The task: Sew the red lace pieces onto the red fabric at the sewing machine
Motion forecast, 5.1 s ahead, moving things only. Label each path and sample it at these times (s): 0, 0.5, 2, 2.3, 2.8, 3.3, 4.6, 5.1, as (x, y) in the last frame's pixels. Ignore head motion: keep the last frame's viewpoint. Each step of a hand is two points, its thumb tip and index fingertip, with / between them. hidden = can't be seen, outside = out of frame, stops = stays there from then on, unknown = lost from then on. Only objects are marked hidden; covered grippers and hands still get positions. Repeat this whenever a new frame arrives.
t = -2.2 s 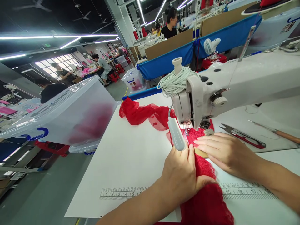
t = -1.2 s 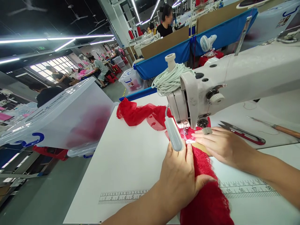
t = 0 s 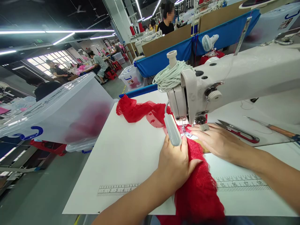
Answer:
red lace and mesh fabric piece: (197, 180) (193, 180) (216, 197) (221, 212) (209, 204) (206, 194) (209, 189) (207, 193)
left hand: (202, 159)/(185, 138) (166, 137)/(166, 135) outside unknown
right hand: (199, 138)/(190, 135) (208, 138)/(202, 141) unknown

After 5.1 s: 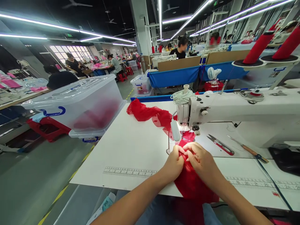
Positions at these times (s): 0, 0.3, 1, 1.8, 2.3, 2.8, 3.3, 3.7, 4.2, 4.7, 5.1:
red lace and mesh fabric piece: (191, 178) (192, 177) (191, 174) (193, 169) (194, 170) (194, 170) (193, 169) (193, 168) (194, 165) (193, 166) (194, 162)
left hand: (181, 160)/(184, 155) (180, 159)/(185, 158) (181, 150)/(180, 153) (183, 153)/(183, 144) (182, 150)/(183, 142) (181, 150)/(183, 141) (181, 149)/(183, 141) (182, 148)/(183, 148) (191, 164)/(184, 148) (191, 166)/(184, 145) (190, 161)/(184, 142)
right hand: (191, 151)/(186, 153) (187, 151)/(180, 150) (189, 158)/(182, 156) (194, 149)/(183, 142) (194, 148)/(184, 141) (193, 148)/(184, 141) (192, 148)/(183, 141) (193, 149)/(184, 144) (195, 150)/(187, 147) (197, 150)/(186, 145) (193, 146)/(186, 144)

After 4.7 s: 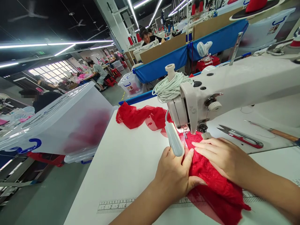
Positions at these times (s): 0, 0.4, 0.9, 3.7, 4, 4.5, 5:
red lace and mesh fabric piece: (212, 181) (211, 175) (210, 175) (213, 170) (212, 169) (213, 169) (210, 168)
left hand: (210, 188)/(192, 150) (206, 177)/(190, 145) (208, 177)/(192, 155) (213, 197)/(197, 156) (208, 192)/(196, 156) (208, 191)/(197, 156) (210, 194)/(197, 153)
right hand: (211, 154)/(194, 150) (205, 149)/(194, 147) (206, 155)/(195, 151) unknown

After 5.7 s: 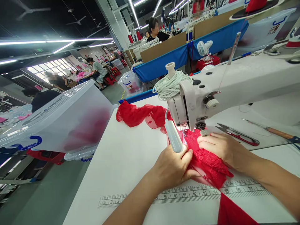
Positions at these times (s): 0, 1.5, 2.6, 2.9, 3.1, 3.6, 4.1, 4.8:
red lace and mesh fabric piece: (206, 162) (207, 161) (207, 160) (205, 158) (205, 157) (204, 166) (211, 168) (211, 165)
left hand: (204, 177)/(190, 152) (198, 165)/(189, 153) (203, 172)/(190, 145) (200, 168)/(189, 143) (200, 168)/(191, 148) (185, 151)/(189, 154) (187, 141)/(187, 145) (191, 149)/(183, 152)
right hand: (202, 147)/(207, 156) (202, 148)/(203, 153) (203, 143)/(208, 151) (205, 143)/(206, 151) (214, 148)/(205, 150) (204, 152)/(201, 158) (209, 140)/(207, 140) (220, 128)/(213, 129)

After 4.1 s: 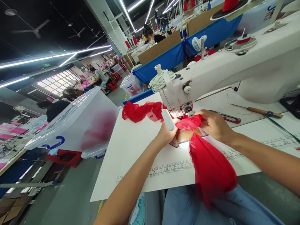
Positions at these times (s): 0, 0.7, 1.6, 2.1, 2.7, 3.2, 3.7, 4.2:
left hand: (180, 125)/(181, 129) (184, 132)/(178, 134) (188, 140)/(185, 134) (194, 152)/(185, 132) (192, 151)/(184, 131) (191, 147)/(183, 130) stops
right hand: (197, 122)/(195, 122) (204, 111)/(199, 112) unknown

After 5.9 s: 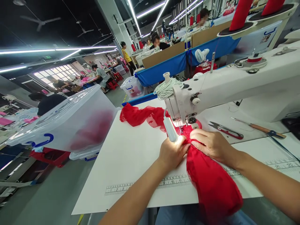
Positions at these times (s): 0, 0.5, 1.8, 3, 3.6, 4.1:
red lace and mesh fabric piece: (201, 161) (198, 161) (196, 160) (198, 159) (198, 158) (196, 154)
left hand: (185, 142)/(184, 145) (178, 147)/(182, 147) (181, 140)/(177, 144) (199, 161)/(189, 148) (203, 170)/(189, 143) (199, 163)/(186, 140)
right hand: (195, 140)/(191, 140) (195, 142)/(192, 142) (195, 138)/(191, 136) (205, 139)/(201, 147) (207, 139)/(203, 147) (204, 137)/(201, 145)

